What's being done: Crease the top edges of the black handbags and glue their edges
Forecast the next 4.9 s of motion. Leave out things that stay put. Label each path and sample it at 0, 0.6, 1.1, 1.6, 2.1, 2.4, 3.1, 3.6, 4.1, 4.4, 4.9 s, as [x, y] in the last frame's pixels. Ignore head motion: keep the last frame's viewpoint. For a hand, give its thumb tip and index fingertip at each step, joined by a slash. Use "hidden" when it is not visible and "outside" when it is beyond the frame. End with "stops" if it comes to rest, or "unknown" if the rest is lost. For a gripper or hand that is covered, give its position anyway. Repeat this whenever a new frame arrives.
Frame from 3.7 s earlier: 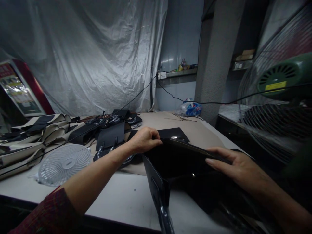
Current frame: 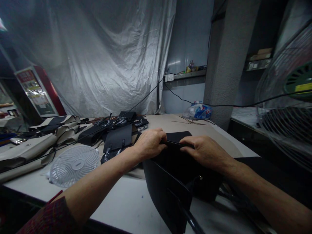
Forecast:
black handbag: [177, 181] [177, 181] [175, 181] [175, 181] [175, 182] [175, 183] [179, 186] [172, 187] [175, 189] [172, 189] [172, 190]
left hand: [165, 147]/[164, 144] [168, 146]/[166, 146] [166, 144]/[164, 146] [166, 146]/[164, 147] [165, 144]/[163, 146] [164, 146]/[162, 148] [135, 158]/[140, 154] [140, 151]/[144, 148] [141, 150]/[145, 152] [139, 151]/[142, 153] [140, 150]/[141, 151]
right hand: [184, 148]/[179, 148] [184, 147]/[180, 148] [173, 144]/[173, 148] [196, 149]/[191, 152] [214, 154]/[205, 154] [210, 156]/[212, 163] [171, 153]/[176, 157] [171, 154]/[169, 157] [170, 154]/[165, 152] [155, 153]/[152, 151] [155, 152]/[155, 152]

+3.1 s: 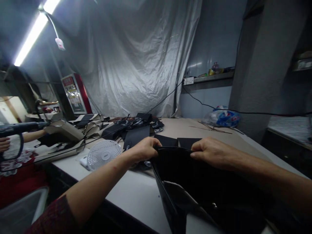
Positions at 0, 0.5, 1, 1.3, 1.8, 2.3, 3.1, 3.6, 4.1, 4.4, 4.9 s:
black handbag: [202, 190] [195, 189] [198, 191] [195, 191] [194, 192] [194, 192] [196, 195] [197, 195] [199, 195] [194, 191] [182, 189]
left hand: [157, 156]/[162, 153] [161, 150]/[166, 148] [163, 150]/[166, 152] [161, 150]/[163, 152] [161, 149]/[163, 150] [163, 150]/[163, 151] [169, 151]/[168, 151] [167, 150]/[166, 151] [170, 148]/[168, 150] [157, 141]/[161, 149] [151, 171]/[159, 158]
right hand: [193, 156]/[199, 161] [193, 157]/[191, 161] [193, 157]/[186, 155] [177, 154]/[174, 152] [177, 153]/[176, 153] [178, 150]/[178, 152] [178, 140]/[179, 143] [177, 147]/[180, 151] [178, 148]/[178, 151] [175, 150]/[173, 149] [165, 148]/[168, 151]

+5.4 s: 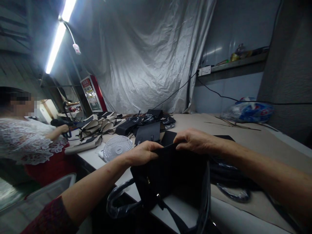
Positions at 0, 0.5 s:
left hand: [160, 161]/[170, 157] [171, 152]/[172, 151]

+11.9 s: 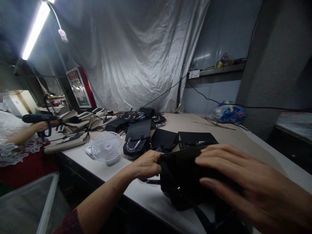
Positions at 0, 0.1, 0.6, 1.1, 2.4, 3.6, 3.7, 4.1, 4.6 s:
black handbag: [200, 185] [204, 188] [204, 192] [204, 189] [199, 187] stops
left hand: [164, 173]/[169, 172] [164, 173]/[169, 173] [168, 175]/[170, 175] [168, 170]/[174, 153] [172, 161]/[173, 152] [171, 161]/[170, 156] [170, 160]/[170, 157] [171, 159]/[171, 157] [171, 154]/[171, 158]
right hand: [200, 178]/[194, 165] [192, 172]/[190, 164] [185, 155]/[191, 160] [186, 154]/[180, 151] [174, 154]/[170, 158] [173, 153]/[172, 159] [173, 153]/[172, 159] [173, 153]/[173, 160] [175, 153]/[175, 160]

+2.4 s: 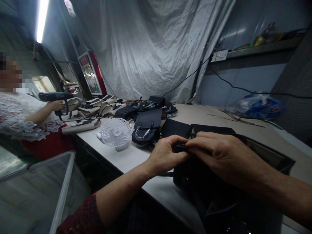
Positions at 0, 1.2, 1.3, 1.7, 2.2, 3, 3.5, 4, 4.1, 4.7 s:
black handbag: [227, 192] [223, 189] [223, 189] [224, 189] [227, 189] [236, 191] [236, 191] [236, 187] stops
left hand: [189, 155]/[190, 145] [189, 155]/[187, 149] [187, 154]/[187, 150] [189, 153]/[188, 150] [189, 148]/[188, 151] [190, 149]/[188, 154] [190, 150]/[188, 156] [197, 146]/[194, 152] stops
right hand: [193, 148]/[187, 151] [191, 146]/[189, 152] [191, 146]/[189, 152] [192, 146]/[191, 153] [194, 146]/[194, 154] [220, 144]/[215, 141] [218, 143]/[213, 149] [231, 142]/[227, 141] [236, 142]/[231, 141] [233, 138]/[227, 142]

